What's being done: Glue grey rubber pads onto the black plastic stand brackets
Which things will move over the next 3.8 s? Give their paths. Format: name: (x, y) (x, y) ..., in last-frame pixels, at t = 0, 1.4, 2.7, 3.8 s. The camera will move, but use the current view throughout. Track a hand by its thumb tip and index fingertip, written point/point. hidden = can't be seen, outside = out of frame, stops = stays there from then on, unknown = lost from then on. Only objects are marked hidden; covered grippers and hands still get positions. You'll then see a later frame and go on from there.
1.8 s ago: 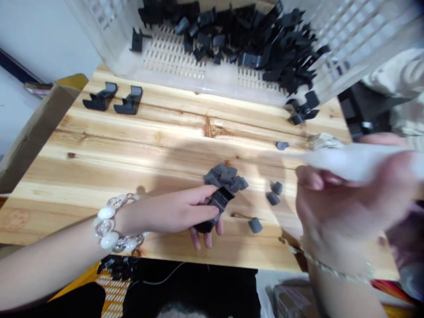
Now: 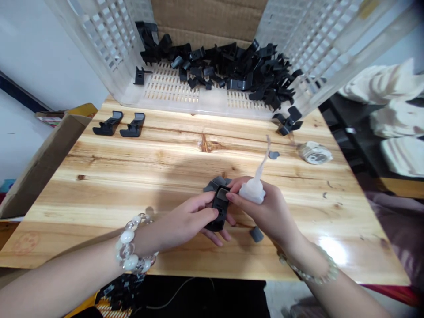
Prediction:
white glue bottle with long nozzle: (252, 190) (275, 174) (274, 167) (299, 159)
black plastic stand bracket: (218, 210) (205, 210) (155, 126) (154, 127)
left hand: (223, 212)/(233, 210) (217, 190)/(218, 191) (157, 112)/(157, 106) (296, 128)/(284, 126)
right hand: (228, 193)/(232, 193) (247, 176)/(252, 179) (253, 170)/(255, 175) (278, 159)/(279, 163)

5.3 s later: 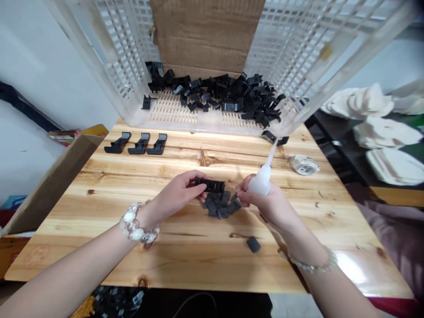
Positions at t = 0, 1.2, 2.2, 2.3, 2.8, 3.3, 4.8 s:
white glue bottle with long nozzle: (260, 183) (259, 196) (247, 202) (247, 200) (260, 178) (291, 165) (307, 189)
black plastic stand bracket: (210, 185) (209, 198) (222, 205) (222, 205) (215, 200) (214, 200) (216, 206)
grey rubber pad: hidden (229, 208) (221, 210) (221, 211) (216, 200) (215, 199) (219, 204)
left hand: (209, 186)/(210, 182) (227, 211)/(223, 205) (229, 219)/(233, 198) (230, 218)/(233, 199) (223, 201)/(224, 194) (223, 200)/(223, 197) (224, 209)/(226, 207)
right hand: (236, 195)/(245, 192) (230, 206)/(241, 198) (224, 209)/(228, 208) (223, 208)/(228, 207) (251, 178)/(249, 171) (285, 168)/(296, 165) (293, 187)/(301, 185)

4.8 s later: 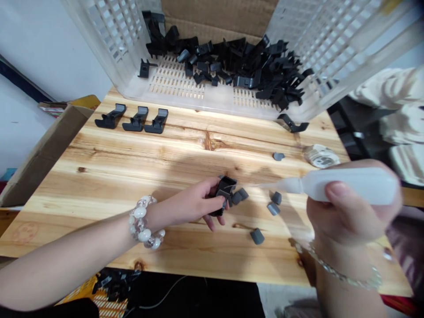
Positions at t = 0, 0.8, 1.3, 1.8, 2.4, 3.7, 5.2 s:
white glue bottle with long nozzle: (348, 186) (343, 197) (351, 201) (390, 184) (274, 188) (266, 191) (267, 182)
black plastic stand bracket: (222, 195) (221, 195) (222, 195) (224, 195) (226, 188) (228, 197) (217, 203)
grey rubber pad: (224, 193) (222, 191) (224, 192) (224, 193) (224, 187) (231, 184) hidden
left hand: (230, 200)/(231, 197) (230, 199)/(229, 198) (229, 198)/(233, 197) (232, 203)/(235, 198) (233, 194)/(235, 186) (233, 201)/(241, 196) (229, 187)/(229, 190)
right hand: (328, 182)/(336, 180) (307, 194)/(322, 189) (310, 197)/(327, 186) (369, 179)/(365, 180) (242, 196)/(248, 194) (240, 188)/(245, 188) (239, 191)/(247, 187)

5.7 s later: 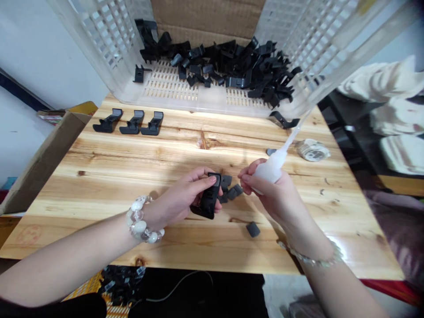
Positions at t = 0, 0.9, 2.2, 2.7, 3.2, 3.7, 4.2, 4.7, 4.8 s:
white glue bottle with long nozzle: (269, 170) (275, 165) hidden hidden hidden (305, 156) (356, 156) (359, 157) (363, 156)
black plastic stand bracket: (207, 196) (176, 126) stops
black plastic stand bracket: hidden hidden hidden hidden hidden hidden hidden (279, 121) (260, 134)
bunch of black plastic brackets: (237, 66) (237, 66) (237, 66) (245, 72) (247, 87) (242, 92) (252, 92) (246, 92) (246, 92)
left hand: (220, 177)/(216, 181) (185, 113)/(181, 113) (201, 54)/(197, 52) (255, 40)/(252, 27) (280, 68)/(279, 63) (264, 102)/(267, 95) (278, 134)/(276, 126) (294, 126)/(289, 126) (269, 127)/(267, 134)

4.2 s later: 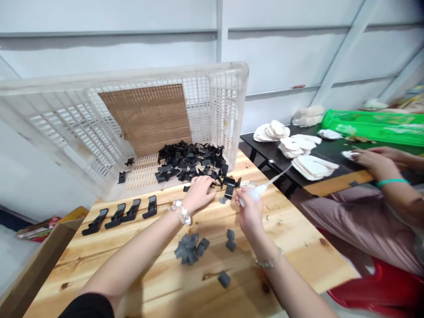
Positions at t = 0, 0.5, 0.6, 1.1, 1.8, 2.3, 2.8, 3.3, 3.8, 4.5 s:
white glue bottle with long nozzle: (250, 194) (253, 194) (252, 194) (231, 226) (194, 233) (195, 237) (196, 236) (191, 237) (192, 240) (203, 212)
black plastic stand bracket: hidden (211, 184) (200, 198) (159, 246) (165, 246) (168, 246) (165, 249) (175, 251) (175, 248) (172, 248)
left hand: (217, 191)/(216, 184) (219, 185)/(219, 184) (202, 193)/(204, 196) (166, 233)/(165, 241) (174, 246)/(178, 250) (178, 250)/(180, 253) (176, 249)/(177, 247) (169, 244)/(185, 244) (175, 250)/(184, 236) (175, 243)/(179, 246)
right hand: (236, 190)/(243, 192) (239, 190)/(246, 192) (236, 191)/(242, 192) (222, 238)/(227, 232) (179, 249)/(187, 239) (179, 247)/(187, 240) (181, 249)/(186, 239) (176, 247)/(182, 246) (175, 249)/(181, 248) (196, 212)/(200, 213)

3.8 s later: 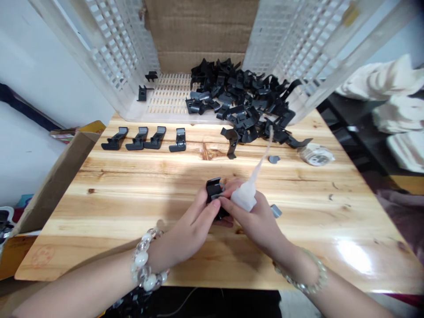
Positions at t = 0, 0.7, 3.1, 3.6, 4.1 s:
white glue bottle with long nozzle: (244, 195) (271, 164) (313, 181) hidden hidden
black plastic stand bracket: (215, 196) (212, 195) (211, 222) (211, 222) (211, 212)
grey rubber pad: (217, 197) (212, 193) (216, 213) (215, 213) (214, 204)
left hand: (219, 199)/(226, 185) (218, 191)/(221, 195) (226, 217)/(226, 221) (225, 218)/(226, 221) (224, 208)/(225, 214)
right hand: (219, 198)/(225, 198) (263, 162)/(259, 165) (288, 178)/(294, 178) unknown

